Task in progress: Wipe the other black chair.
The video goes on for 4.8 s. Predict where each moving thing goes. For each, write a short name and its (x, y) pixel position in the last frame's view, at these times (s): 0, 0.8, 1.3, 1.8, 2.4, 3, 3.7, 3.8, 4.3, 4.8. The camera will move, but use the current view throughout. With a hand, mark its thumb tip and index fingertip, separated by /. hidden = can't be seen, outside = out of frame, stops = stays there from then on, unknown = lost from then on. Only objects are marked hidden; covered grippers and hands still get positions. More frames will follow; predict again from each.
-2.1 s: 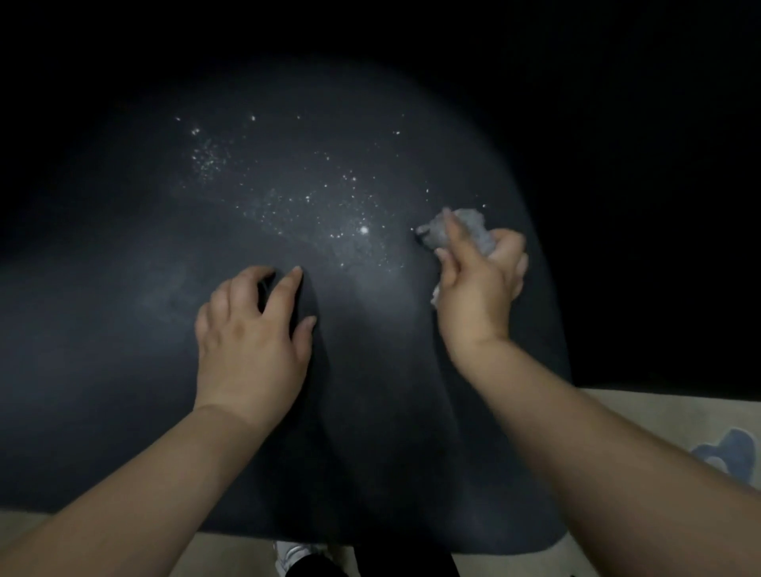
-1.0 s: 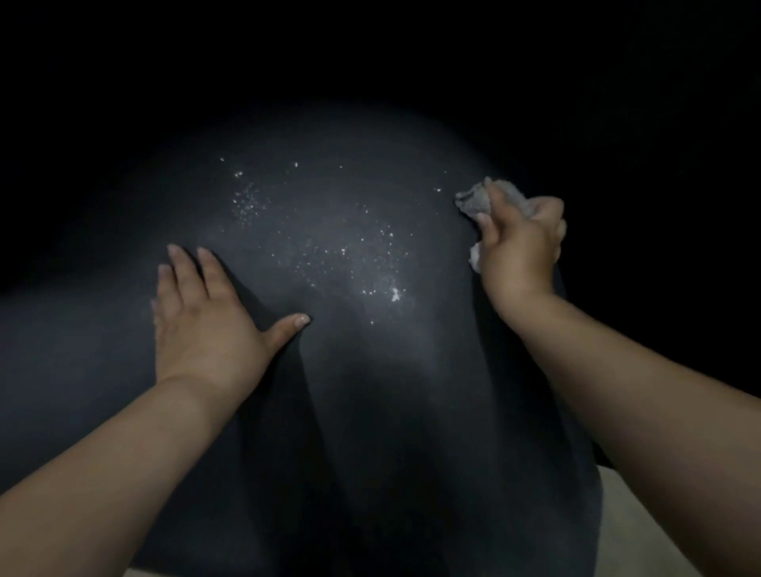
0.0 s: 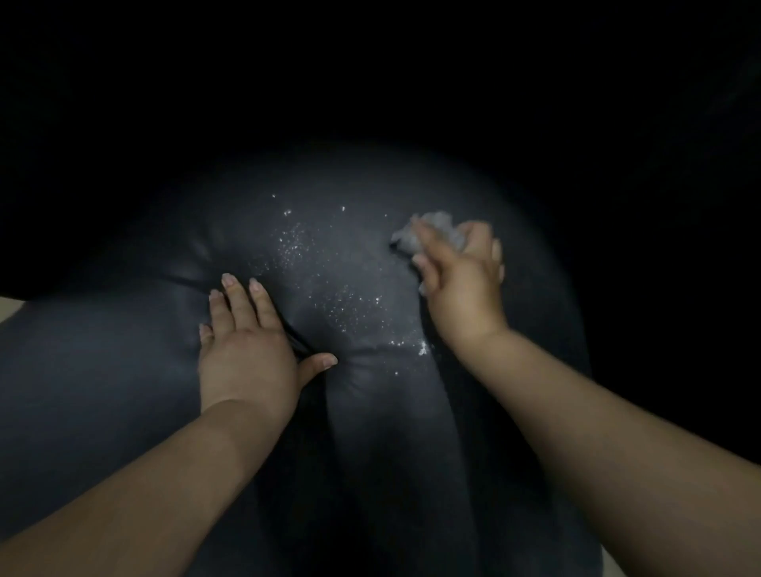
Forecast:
small grey rag: (430, 236) (376, 175) (304, 186) (265, 198) (370, 271) (375, 324) (364, 311) (300, 323) (233, 308) (390, 274)
left hand: (337, 346)/(247, 276) (335, 345)/(246, 274) (333, 344)/(241, 275) (333, 343)/(240, 275) (332, 344)/(241, 275) (333, 351)/(244, 274) (264, 354)/(223, 292) (246, 359)/(210, 304) (216, 373)/(173, 323) (221, 377)/(194, 331)
right hand: (416, 247)/(417, 215) (365, 181)/(366, 150) (293, 199)/(285, 165) (258, 210)/(240, 179) (370, 293)/(345, 261) (372, 347)/(353, 314) (353, 328)/(344, 292) (293, 343)/(276, 309) (236, 324)/(206, 294) (378, 285)/(381, 267)

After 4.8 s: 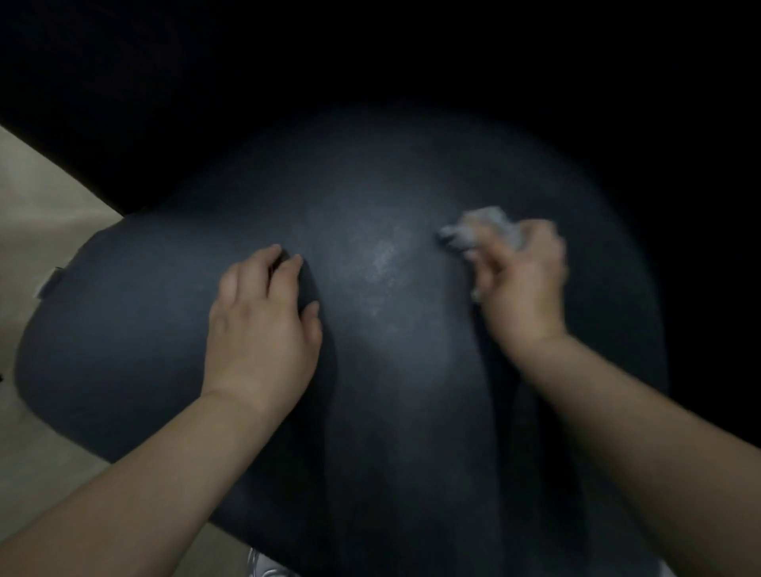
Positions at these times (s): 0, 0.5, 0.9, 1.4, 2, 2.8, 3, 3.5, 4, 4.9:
small grey rag: (482, 231) (570, 220) (503, 229) (344, 192) (411, 316) hidden hidden hidden hidden hidden
left hand: (308, 307)/(287, 259) (367, 300)/(352, 250) (285, 292)/(276, 246) (182, 347)/(158, 298) (164, 404)/(159, 333) unknown
right hand: (467, 241)/(472, 224) (560, 222)/(575, 197) (489, 235)/(499, 212) (340, 198)/(341, 169) (399, 334)/(391, 293) unknown

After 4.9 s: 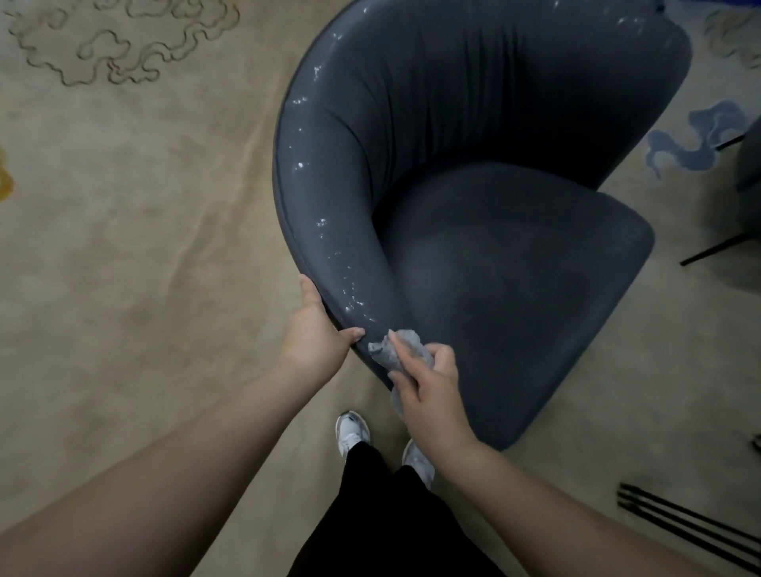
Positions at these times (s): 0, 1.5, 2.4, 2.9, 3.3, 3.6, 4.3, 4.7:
small grey rag: (402, 353) (340, 260) (307, 191) (296, 152) (298, 95) (301, 101) (325, 53) (351, 12)
left hand: (358, 330)/(311, 277) (304, 256)/(277, 211) (278, 208)/(274, 175) (267, 174)/(272, 144) (264, 136)/(278, 115) (264, 128)/(279, 106) (287, 80)/(302, 48) (309, 55)/(332, 23)
right hand: (395, 373)/(395, 325) (338, 276)/(322, 248) (308, 205)/(288, 182) (295, 166)/(278, 144) (291, 107)/(279, 89) (291, 109)/(281, 92) (315, 62)/(310, 42) (343, 22)/(342, 1)

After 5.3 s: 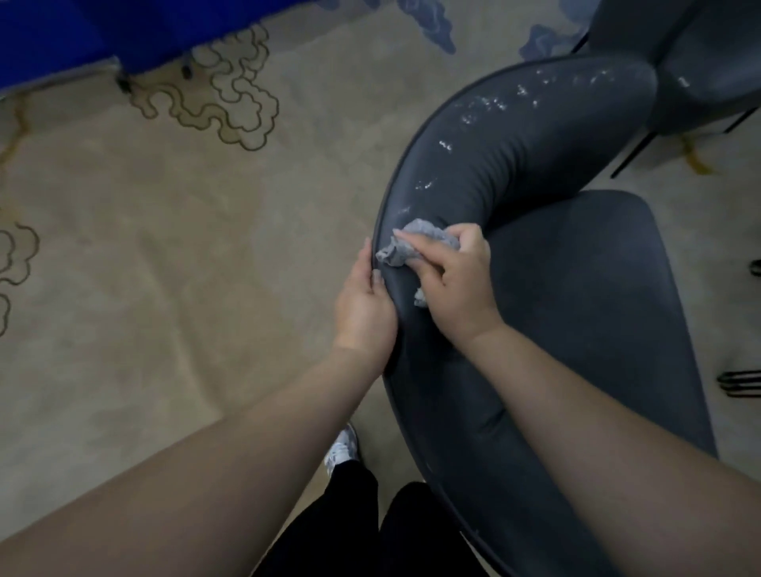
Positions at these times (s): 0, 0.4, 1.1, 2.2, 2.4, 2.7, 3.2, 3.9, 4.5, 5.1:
small grey rag: (417, 245) (423, 227) (424, 163) (423, 181) (437, 182) (450, 183) (450, 251) (501, 143) (547, 76) (502, 94)
left hand: (374, 272)/(371, 238) (381, 267)/(366, 237) (391, 263)/(368, 242) (389, 263)/(367, 243) (386, 265)/(368, 244) (386, 262)/(367, 243) (385, 262)/(369, 241) (411, 129)/(416, 127) (421, 123)/(432, 114) (421, 122)/(431, 115)
right hand: (411, 253)/(402, 227) (418, 241)/(407, 209) (414, 170)/(408, 144) (413, 189)/(408, 167) (428, 195)/(428, 166) (443, 193)/(447, 164) (446, 260)/(447, 227) (504, 144)/(516, 122) (555, 67)/(565, 58) (484, 96)/(501, 76)

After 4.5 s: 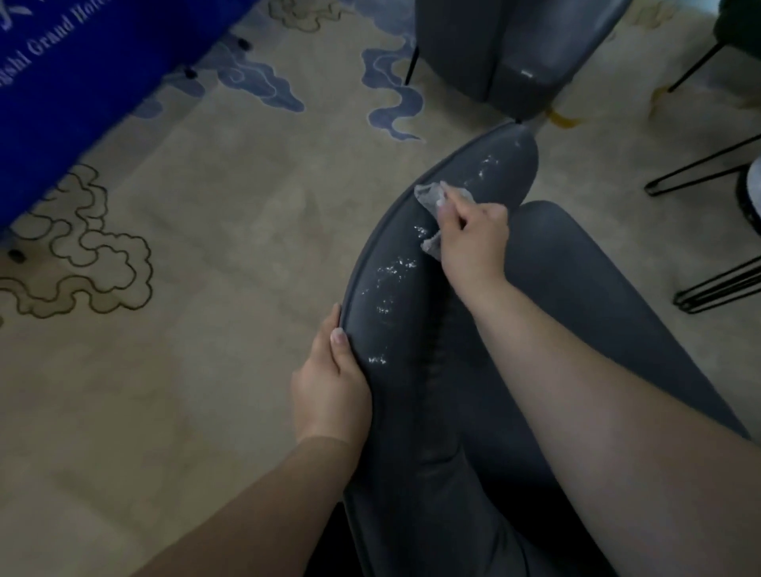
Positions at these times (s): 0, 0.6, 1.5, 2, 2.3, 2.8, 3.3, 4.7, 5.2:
small grey rag: (440, 206) (407, 259) (378, 306) (388, 324) (385, 340) (385, 360) (387, 311) (486, 148) (478, 143)
left hand: (332, 331)/(337, 304) (332, 332)/(337, 305) (328, 330)/(344, 321) (323, 331)/(340, 332) (321, 329)/(341, 334) (321, 330)/(338, 335) (324, 326)/(338, 336) (406, 193)/(401, 194) (405, 192)/(400, 192)
right hand: (446, 199)/(449, 178) (389, 271)/(395, 237) (365, 324)/(353, 298) (378, 337)/(372, 305) (375, 353)/(370, 317) (371, 377)/(368, 338) (380, 321)/(374, 289) (479, 150)/(485, 124) (469, 146)/(467, 123)

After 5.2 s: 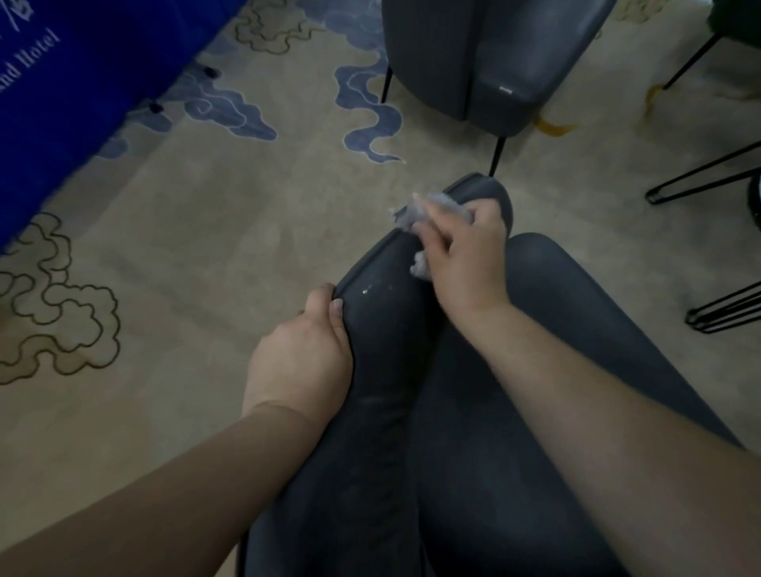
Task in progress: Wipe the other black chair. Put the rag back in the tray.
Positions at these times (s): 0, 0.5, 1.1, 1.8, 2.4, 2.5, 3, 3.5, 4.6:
small grey rag: (430, 218) (392, 252) (411, 228) (438, 225) (424, 312) (431, 325) (487, 423) (458, 464) (413, 27)
left hand: (335, 297)/(336, 288) (327, 298)/(325, 319) (321, 298)/(325, 323) (315, 298)/(318, 322) (325, 300)/(319, 322) (327, 304)/(321, 325) (350, 316)/(334, 286) (261, 339)/(303, 277) outside
right hand: (419, 223)/(415, 194) (379, 256)/(385, 236) (403, 231)/(400, 206) (428, 235)/(433, 204) (414, 325)/(426, 284) (422, 337)/(434, 297) (478, 431)/(516, 396) (444, 473)/(495, 431) (406, 26)/(447, 11)

